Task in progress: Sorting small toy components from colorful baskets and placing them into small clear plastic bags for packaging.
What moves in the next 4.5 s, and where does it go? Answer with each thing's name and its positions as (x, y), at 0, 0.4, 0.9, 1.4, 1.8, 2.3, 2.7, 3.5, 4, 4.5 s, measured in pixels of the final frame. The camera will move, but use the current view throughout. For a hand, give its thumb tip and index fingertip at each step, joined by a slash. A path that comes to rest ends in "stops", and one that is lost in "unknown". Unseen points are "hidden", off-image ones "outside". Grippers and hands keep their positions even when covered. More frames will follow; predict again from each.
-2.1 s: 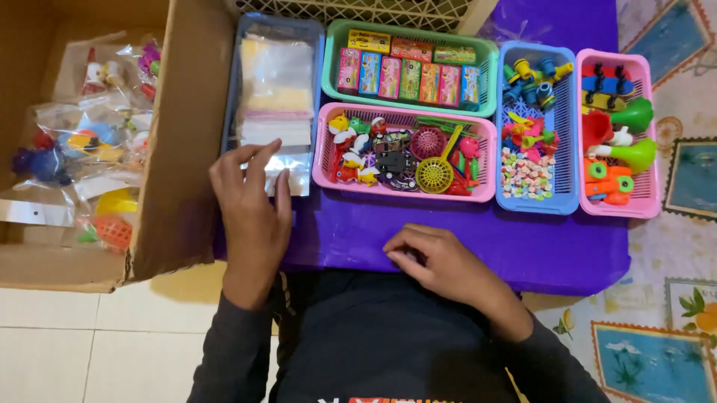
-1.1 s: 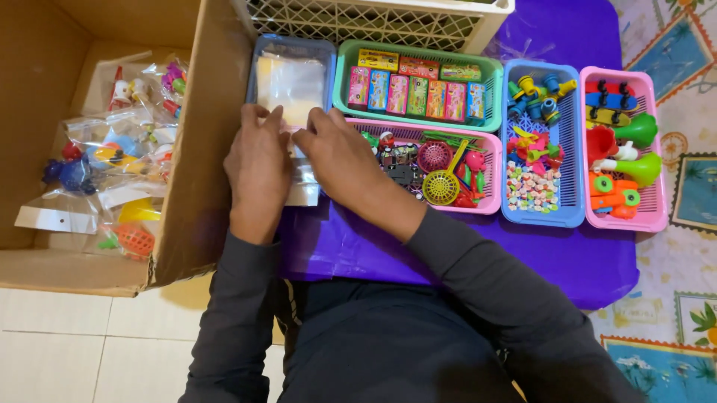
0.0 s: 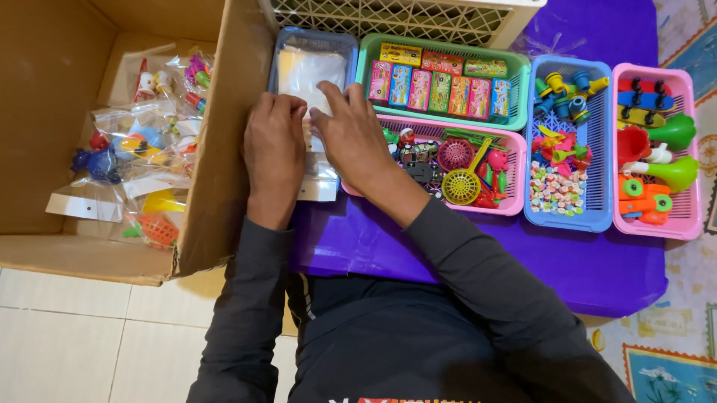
small clear plastic bag: (307, 95) (309, 105) (373, 218) (408, 229) (392, 236) (415, 233) (423, 231) (453, 246) stops
thin translucent plastic strip: hidden hidden hidden (435, 196) (407, 189) (331, 61) hidden hidden hidden hidden
left hand: (300, 108)/(299, 110) (301, 112)/(289, 75) (380, 217)/(371, 200) (404, 221)/(409, 207) (387, 213)/(381, 195) (310, 80)/(307, 76) (352, 126)/(343, 85) (452, 257)/(438, 243) (452, 251)/(443, 243) (448, 244)/(446, 221)
right hand: (314, 127)/(314, 116) (315, 130)/(319, 129) (399, 212)/(398, 170) (448, 211)/(441, 201) (428, 219)/(431, 201) (463, 224)/(457, 215) (469, 222)/(462, 216) (476, 256)/(478, 250) (466, 250)/(472, 244) (473, 255)/(460, 244)

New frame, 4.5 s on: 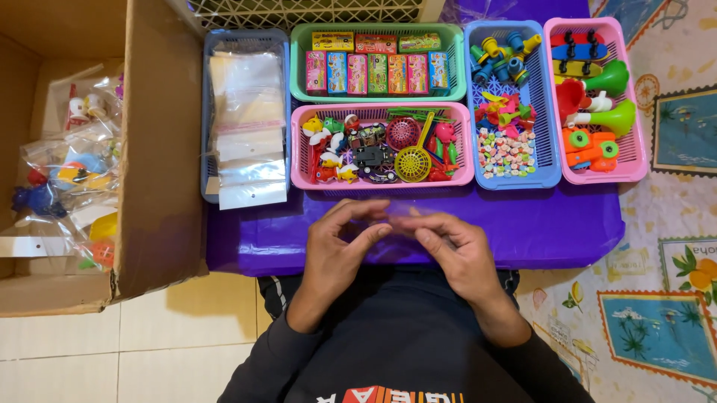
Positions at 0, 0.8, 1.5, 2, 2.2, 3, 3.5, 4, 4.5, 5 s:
small clear plastic bag: (394, 228) (388, 228) (382, 238) (376, 236) (373, 236) (371, 230) (370, 227) (377, 224) stops
left hand: (391, 225)/(386, 202) (372, 227)/(388, 198) (383, 230)/(363, 168) (395, 232)/(379, 182) (391, 228)/(380, 186) (393, 243)/(374, 199) (377, 254)/(363, 195) (381, 261)/(366, 197) (416, 161)/(463, 154) (448, 165)/(482, 159)
right hand: (418, 231)/(405, 223) (422, 241)/(391, 212) (382, 274)/(361, 250) (378, 277)/(362, 255) (372, 277)/(360, 254) (405, 243)/(397, 242) (407, 237)/(403, 221) (451, 210)/(447, 200) (500, 162)/(499, 154) (503, 151)/(498, 143)

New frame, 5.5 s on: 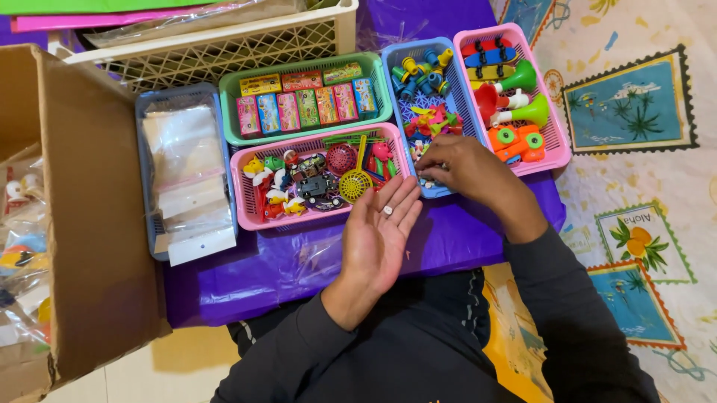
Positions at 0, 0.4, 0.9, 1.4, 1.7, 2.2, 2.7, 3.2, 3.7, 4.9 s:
handful of small colorful beads: (388, 210) (391, 209) (387, 203) (389, 205) (392, 208) (393, 207) (392, 207) (394, 209) (400, 208) (402, 208)
right hand: (422, 176)/(419, 170) (409, 187)/(405, 177) (432, 169)/(425, 165) (427, 166)/(428, 163) (425, 164)/(429, 161) (418, 166)/(414, 161) (431, 169)/(428, 165) (427, 169)/(428, 161) (414, 191)/(408, 186) (452, 169)/(450, 164)

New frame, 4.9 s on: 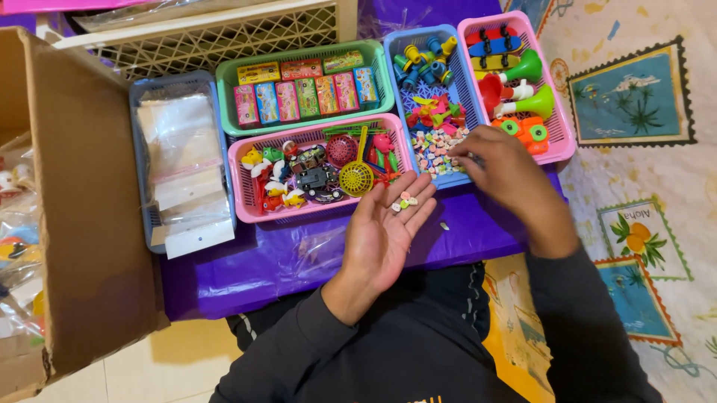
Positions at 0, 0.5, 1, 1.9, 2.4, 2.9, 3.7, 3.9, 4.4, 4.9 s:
handful of small colorful beads: (404, 201) (403, 204) (406, 208) (409, 210) stops
left hand: (380, 186)/(414, 174) (380, 187)/(412, 175) (384, 190)/(416, 178) (386, 192)/(418, 180) (387, 192)/(420, 182) stops
right hand: (455, 163)/(453, 157) (443, 155)/(442, 150) (450, 166)/(448, 163) (449, 153)/(451, 155) (446, 153)/(452, 155) (439, 163)/(429, 160) (451, 164)/(451, 162) (448, 163)/(449, 156) (462, 150)/(459, 147) (463, 156)/(465, 153)

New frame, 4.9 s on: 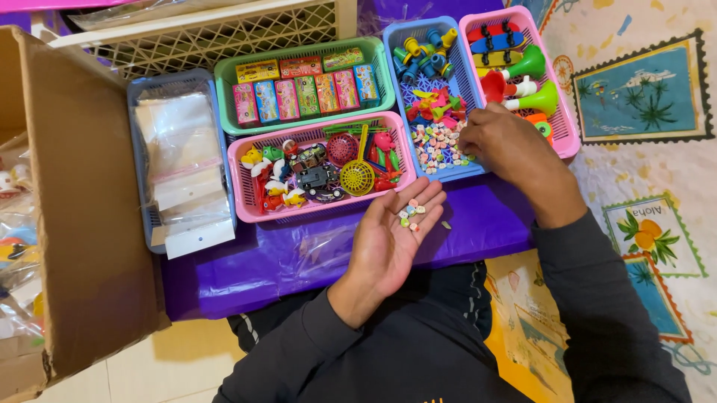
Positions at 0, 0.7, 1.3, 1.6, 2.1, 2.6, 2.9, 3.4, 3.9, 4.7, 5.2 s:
small clear plastic bag: (322, 245) (322, 245) (322, 245) (322, 245) (322, 245) (322, 245) (322, 245) (322, 245) (323, 255) (321, 267) (315, 272)
handful of small colorful beads: (411, 214) (415, 216) (414, 217) (415, 219) (413, 222) (411, 222) (409, 222) (407, 222) hidden hidden (355, 260)
left hand: (393, 194)/(426, 181) (397, 194)/(431, 184) (396, 196)/(428, 185) (399, 197)/(430, 186) (399, 196)/(429, 188) (452, 218)/(444, 221) (435, 231)/(452, 199) (363, 268)/(346, 209) (339, 283)/(309, 234) (365, 280)/(344, 217) (366, 280)/(342, 217)
right hand: (465, 154)/(467, 150) (468, 151)/(471, 146) (465, 158)/(467, 152) (433, 175)/(434, 176) (451, 170)/(455, 171) (431, 195)/(411, 203) (419, 193)/(394, 199) (382, 225)/(391, 242) (355, 250)/(353, 251) (341, 269)/(341, 268) (352, 269)/(346, 266)

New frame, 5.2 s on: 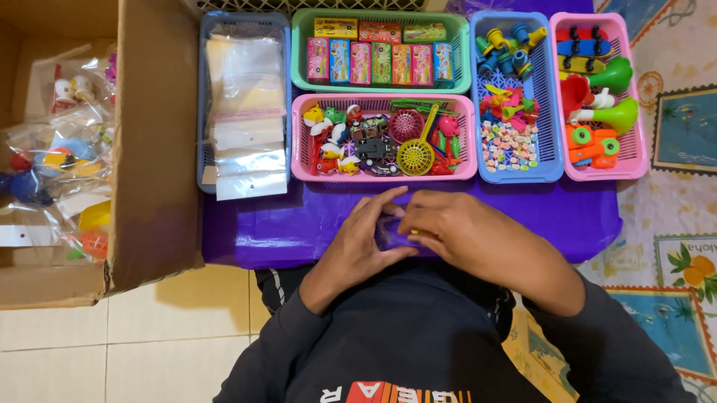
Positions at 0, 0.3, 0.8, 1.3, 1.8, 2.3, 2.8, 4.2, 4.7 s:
small clear plastic bag: (393, 232) (393, 229) (393, 231) (401, 230) (404, 230) (404, 219) (400, 222) (397, 224) (406, 214)
handful of small colorful beads: (414, 232) (418, 229) (400, 229) (394, 230) (394, 228) (398, 217) (399, 219) (375, 213) (374, 206)
left hand: (413, 255)/(406, 187) (414, 254)/(403, 186) (412, 253)/(401, 183) (410, 251)/(401, 184) (409, 249)/(401, 185) (387, 258)/(381, 192) (369, 250)/(361, 242) (351, 212)/(404, 216) (373, 224)/(381, 194)
right hand: (409, 240)/(403, 236) (413, 237)/(407, 233) (412, 241)/(401, 227) (419, 232)/(416, 225) (435, 242)/(431, 235) (444, 221)/(439, 217) (436, 231)/(429, 222) (443, 248)/(438, 248) (450, 223)/(448, 226)

